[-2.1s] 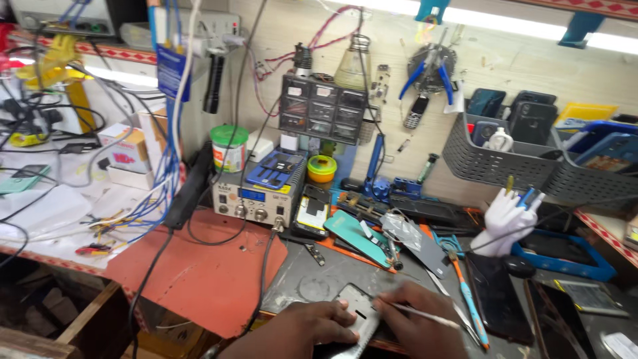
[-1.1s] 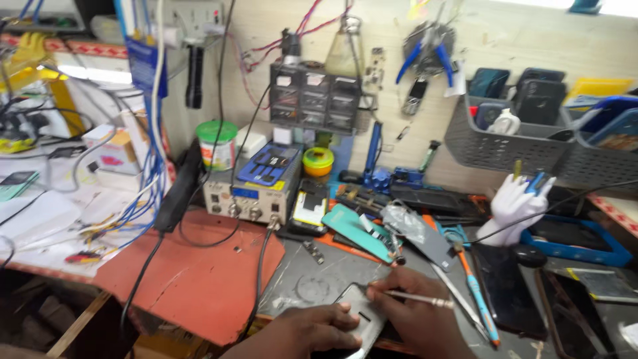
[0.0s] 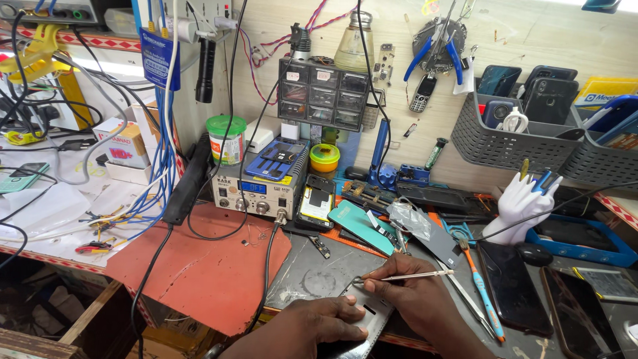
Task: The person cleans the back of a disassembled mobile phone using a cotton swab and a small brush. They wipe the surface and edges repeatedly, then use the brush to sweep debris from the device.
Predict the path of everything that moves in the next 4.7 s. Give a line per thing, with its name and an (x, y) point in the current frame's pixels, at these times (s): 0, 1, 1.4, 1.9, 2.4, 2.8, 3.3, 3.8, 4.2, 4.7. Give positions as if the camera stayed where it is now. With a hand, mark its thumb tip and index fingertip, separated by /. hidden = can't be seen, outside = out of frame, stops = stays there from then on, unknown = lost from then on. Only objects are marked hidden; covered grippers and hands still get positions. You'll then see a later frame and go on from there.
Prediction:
thin white-handled cleaning tool: (405, 277) (405, 278) (404, 279) (404, 277) (407, 278) (406, 276) (408, 278) (417, 283) (409, 275) (436, 304)
left hand: (336, 358)/(360, 336) (340, 358)/(358, 339) (341, 354)/(356, 336) (339, 356)/(358, 335) (341, 355)/(358, 337) (342, 354)/(357, 335) (340, 353)/(358, 335) (339, 354)/(360, 336) (338, 352)/(358, 335) (342, 347)/(362, 334)
right hand: (367, 286)/(369, 283) (367, 285)/(372, 283) (364, 288)/(366, 286) (369, 283)/(373, 282) (366, 286)/(370, 285) (368, 282)/(372, 281) (372, 278)/(378, 280) (379, 282)/(386, 285) (372, 279)/(374, 275) (391, 296)/(403, 294)

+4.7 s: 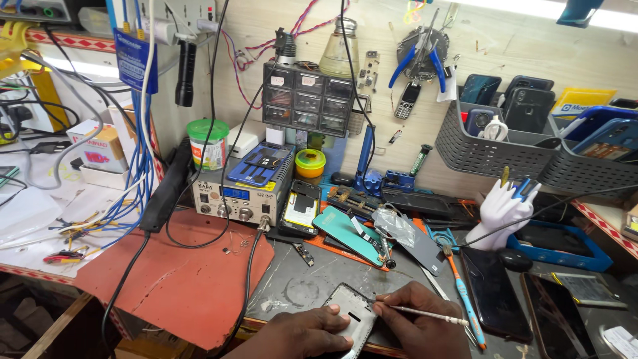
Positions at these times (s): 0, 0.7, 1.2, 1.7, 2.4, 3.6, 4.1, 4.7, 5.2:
disassembled silver and black phone frame: (341, 328) (339, 331) (336, 328) (333, 320) (339, 322) (342, 322) (339, 324) (353, 319) (358, 314)
thin white-handled cleaning tool: (419, 312) (420, 312) (387, 287) (384, 278) (388, 279) (425, 290) (423, 293) (437, 304) (438, 327)
left hand: (326, 357)/(346, 344) outside/(344, 345) outside/(341, 342) (330, 323)/(345, 312) (329, 323)/(347, 316) (329, 329)/(345, 317) (329, 326)/(345, 322) (336, 326)/(340, 305) (367, 334)/(347, 287)
right hand: (375, 304)/(386, 302) (373, 302)/(387, 304) (349, 286)/(361, 286) (350, 279)/(364, 282) (360, 283)/(374, 285) (372, 294)/(390, 292) (385, 299)/(401, 303) (392, 294)/(399, 298) (396, 314)/(403, 312)

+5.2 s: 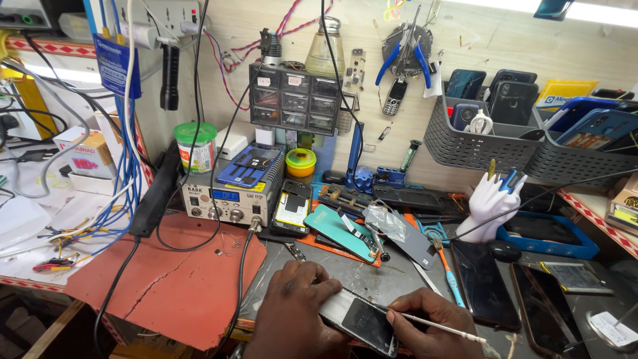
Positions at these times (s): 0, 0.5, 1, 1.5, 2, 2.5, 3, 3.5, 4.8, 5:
thin white-handled cleaning tool: (431, 323) (433, 326) (428, 315) (437, 320) (439, 322) (445, 325) (443, 330) (441, 332) (450, 319) (450, 322)
left hand: (360, 334)/(339, 287) (360, 334)/(340, 287) (351, 337)/(338, 292) (347, 332)/(338, 289) stops
right hand: (389, 312)/(396, 310) (391, 314)/(398, 313) (386, 310)/(396, 308) (395, 311)/(401, 310) (396, 313)/(399, 311) (397, 315)/(402, 316) (396, 315)/(403, 314) (393, 317)/(402, 313) (411, 319)/(413, 314) (411, 319)/(414, 314)

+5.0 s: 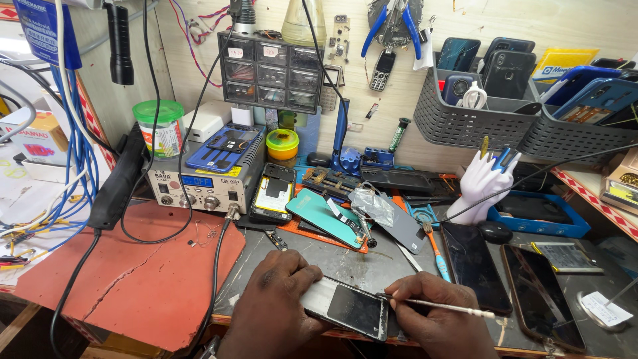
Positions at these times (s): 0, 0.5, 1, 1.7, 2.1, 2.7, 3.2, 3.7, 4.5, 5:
thin white-handled cleaning tool: (438, 305) (408, 302) (389, 294) (400, 292) (401, 292) (359, 282) (376, 288) (407, 306) (412, 306) (439, 322)
left hand: (326, 325)/(320, 273) (321, 325)/(319, 273) (320, 324)/(319, 274) (331, 316)/(302, 286) (333, 316)/(302, 286) (332, 314)/(305, 289) (330, 316)/(303, 290) (334, 311)/(308, 290) (339, 313)/(302, 290) (334, 316)/(302, 288)
right hand: (397, 304)/(399, 298) (370, 299)/(375, 296) (361, 293)/(365, 288) (364, 290)/(372, 288) (360, 292)/(366, 288) (334, 285)/(334, 279) (344, 289)/(351, 285) (364, 296)/(366, 290) (373, 304)/(379, 298) (390, 313)/(401, 312)

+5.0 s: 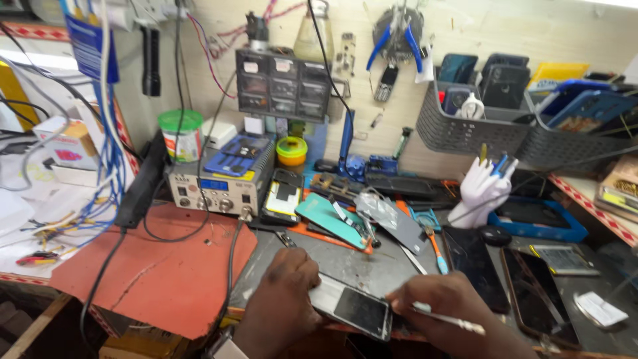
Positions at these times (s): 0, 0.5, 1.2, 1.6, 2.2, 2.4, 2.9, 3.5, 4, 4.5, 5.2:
thin white-handled cleaning tool: (435, 316) (427, 304) (443, 309) (427, 309) (400, 298) (429, 313) (420, 296) (417, 296) (419, 299) (388, 284) (434, 286)
left hand: (337, 311)/(307, 286) (329, 305)/(307, 287) (334, 308)/(306, 286) (329, 309)/(304, 287) (331, 309)/(306, 289) (330, 307)/(307, 289) (333, 308)/(305, 285) (322, 309)/(306, 290) (323, 305)/(307, 290) (331, 306)/(310, 289) (320, 306)/(305, 289)
right hand: (389, 308)/(399, 307) (389, 304)/(389, 298) (412, 307)/(419, 303) (394, 305)/(404, 302) (384, 304)/(397, 301) (388, 304)/(394, 298) (393, 299)/(401, 293) (390, 299)/(398, 294) (381, 298)/(389, 294) (364, 288)/(375, 287) (397, 284)/(403, 285)

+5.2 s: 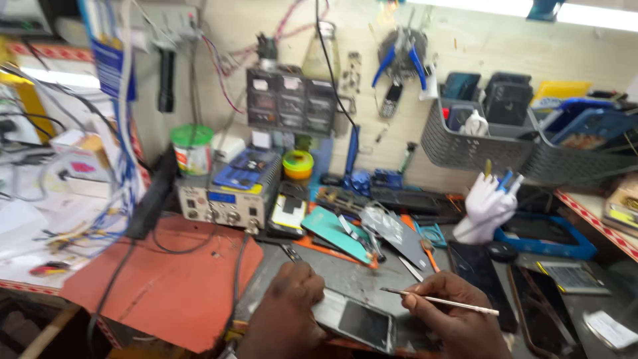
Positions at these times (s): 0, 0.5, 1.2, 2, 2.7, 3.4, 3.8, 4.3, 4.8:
disassembled silver and black phone frame: (349, 317) (346, 315) (345, 313) (331, 311) stops
thin white-handled cleaning tool: (441, 301) (439, 318) (420, 293) (403, 297) (391, 298) (430, 308) (400, 306) (389, 305) (403, 307)
left hand: (326, 320)/(311, 302) (335, 324)/(313, 299) (327, 328)/(320, 289) (289, 313)/(318, 291) (290, 314)/(318, 290) (290, 310)/(319, 287) (291, 311)/(318, 288) (291, 309)/(316, 289) (288, 302)/(303, 287)
right hand: (403, 298)/(409, 299) (406, 317)/(408, 311) (391, 299)/(393, 293) (372, 305)/(375, 298) (364, 302)/(366, 293) (393, 307)/(397, 310) (376, 309)/(381, 301) (367, 307)/(370, 298) (372, 308)/(373, 296)

